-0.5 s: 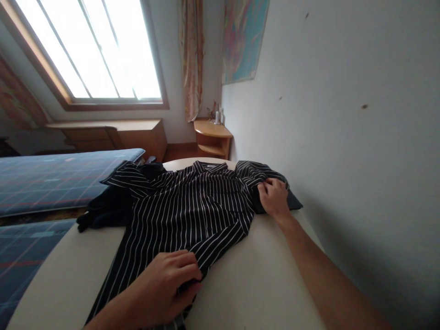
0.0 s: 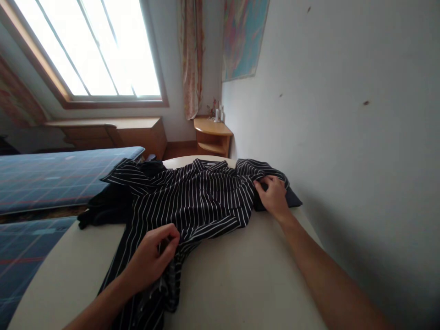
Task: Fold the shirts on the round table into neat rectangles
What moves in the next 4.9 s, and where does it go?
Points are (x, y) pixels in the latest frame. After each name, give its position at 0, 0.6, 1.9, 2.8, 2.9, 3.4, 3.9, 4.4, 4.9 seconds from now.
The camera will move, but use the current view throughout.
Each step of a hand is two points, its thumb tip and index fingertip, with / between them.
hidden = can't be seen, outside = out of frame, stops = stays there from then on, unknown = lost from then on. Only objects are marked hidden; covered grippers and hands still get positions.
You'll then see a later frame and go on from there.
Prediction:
black shirt with white stripes: (184, 211) (186, 214) (195, 225) (200, 230) (199, 230) (206, 241) (203, 254) (206, 241) (203, 241)
left hand: (177, 238)/(173, 249) (176, 244)/(177, 252) outside/(239, 327) (179, 240)/(184, 221) (182, 239)/(187, 220) (184, 259)/(193, 229) outside/(197, 282) (199, 274)/(204, 228) (192, 280)/(201, 230)
right hand: (255, 182)/(257, 182) (269, 175)/(272, 175) (259, 188)/(262, 177) (211, 234)/(205, 213) (210, 238)/(203, 213) (244, 254)/(226, 226) (241, 313)/(215, 271) (214, 230)/(216, 214) (216, 238)/(210, 238)

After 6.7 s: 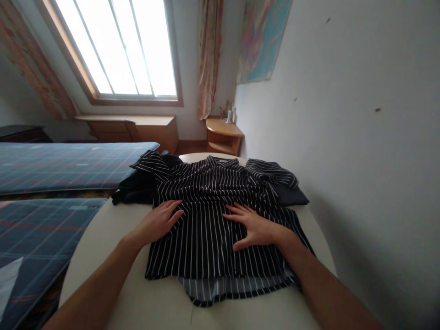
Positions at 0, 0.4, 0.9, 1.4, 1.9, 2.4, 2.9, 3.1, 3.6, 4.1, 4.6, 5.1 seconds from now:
black shirt with white stripes: (214, 215) (214, 210) (218, 218) (217, 222) (210, 226) (213, 229) (214, 226) (212, 224) (212, 214) (213, 210) (209, 217) (211, 219)
left hand: (182, 211)/(183, 202) (182, 214)/(184, 202) (198, 224)/(205, 214) (201, 239)/(207, 213) (175, 251)/(191, 223) (191, 276)/(211, 253) (193, 249)/(206, 228) (190, 196)/(194, 186) (203, 178)/(202, 168) (212, 176)/(207, 168) (205, 184)/(204, 174) (209, 183)/(206, 174)
right hand: (235, 252)/(223, 215) (250, 218)/(235, 210) (212, 309)/(194, 283) (244, 228)/(238, 229) (243, 253)/(228, 230) (236, 267)/(226, 238) (229, 251)/(220, 225) (221, 214)/(220, 203) (215, 181)/(224, 175) (216, 180)/(221, 173) (214, 189)/(219, 182) (219, 182)/(223, 178)

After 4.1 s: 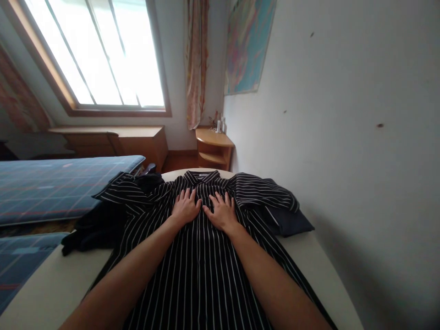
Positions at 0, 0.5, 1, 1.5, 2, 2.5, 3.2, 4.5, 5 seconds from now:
black shirt with white stripes: (201, 244) (197, 257) (198, 259) (197, 244) (196, 247) (196, 260) (192, 249) (195, 250) (196, 251)
left hand: (200, 200)/(195, 189) (191, 211)/(191, 198) (195, 210)/(193, 198) (198, 192)/(189, 182) (204, 205)/(202, 195) (207, 215)/(204, 205) (198, 211)/(197, 202) stops
right hand: (204, 206)/(210, 195) (202, 219)/(208, 208) (207, 210)/(212, 202) (217, 194)/(226, 189) (219, 200)/(228, 191) (217, 213)/(225, 200) (201, 187)/(207, 185) (279, 195)/(282, 192) (302, 178)/(299, 172)

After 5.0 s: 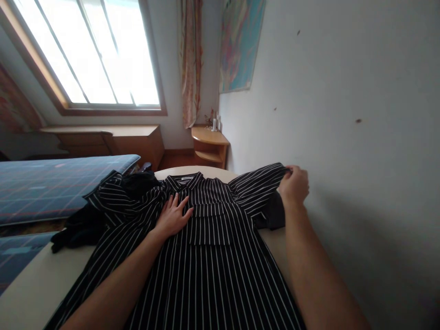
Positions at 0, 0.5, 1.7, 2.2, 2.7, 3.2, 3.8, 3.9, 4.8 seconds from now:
left hand: (191, 209)/(187, 197) (189, 210)/(187, 198) (186, 216)/(185, 211) (184, 213)/(189, 203) (199, 217)/(196, 203) (202, 217)/(202, 205) (207, 229)/(204, 207) (204, 227)/(201, 206) (211, 237)/(212, 214)
right hand: (289, 173)/(286, 167) (267, 167)/(256, 158) (236, 198)/(231, 196) (243, 205)/(237, 208) (244, 227)/(241, 222) (251, 212)/(246, 207) (241, 214)/(237, 210) (240, 214)/(236, 208) (243, 211)/(241, 211)

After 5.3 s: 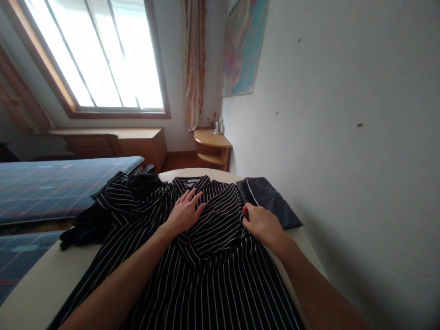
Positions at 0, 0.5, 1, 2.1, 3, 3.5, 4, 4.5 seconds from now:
black shirt with white stripes: (190, 248) (189, 243) (187, 239) (186, 249) (182, 245) (177, 241) (173, 242) (171, 244)
left hand: (204, 204)/(202, 193) (192, 186)/(184, 181) (205, 185)/(202, 179) (216, 223)/(219, 211) (214, 228)/(224, 221) (216, 227)/(225, 223) (209, 216)/(206, 222) (198, 216)/(196, 220)
right hand: (247, 217)/(245, 215) (244, 213)/(240, 212) (244, 212)/(241, 210) (233, 209)/(229, 207) (231, 197)/(228, 194) (226, 182)/(228, 179) (204, 172)/(207, 168) (211, 192)/(208, 190)

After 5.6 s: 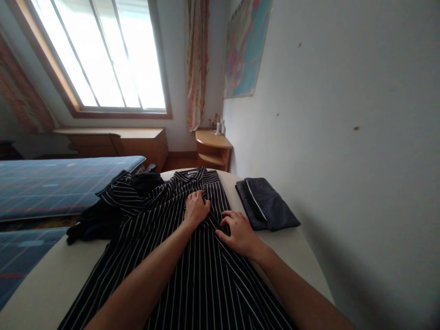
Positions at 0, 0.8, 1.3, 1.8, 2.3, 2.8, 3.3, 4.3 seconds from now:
black shirt with white stripes: (183, 240) (181, 246) (180, 243) (178, 243) (177, 244) (176, 247) (173, 263) (174, 256)
left hand: (205, 199)/(203, 193) (201, 207)/(211, 203) (201, 203)/(206, 201) (203, 209)/(205, 202) (201, 207)/(205, 200) (198, 199)/(201, 194) (204, 220)/(206, 209) (204, 250)/(217, 237)
right hand: (217, 231)/(221, 226) (224, 289)/(205, 253) outside/(192, 309) outside (213, 263)/(206, 259) (240, 304)/(245, 301) outside (210, 207)/(211, 206)

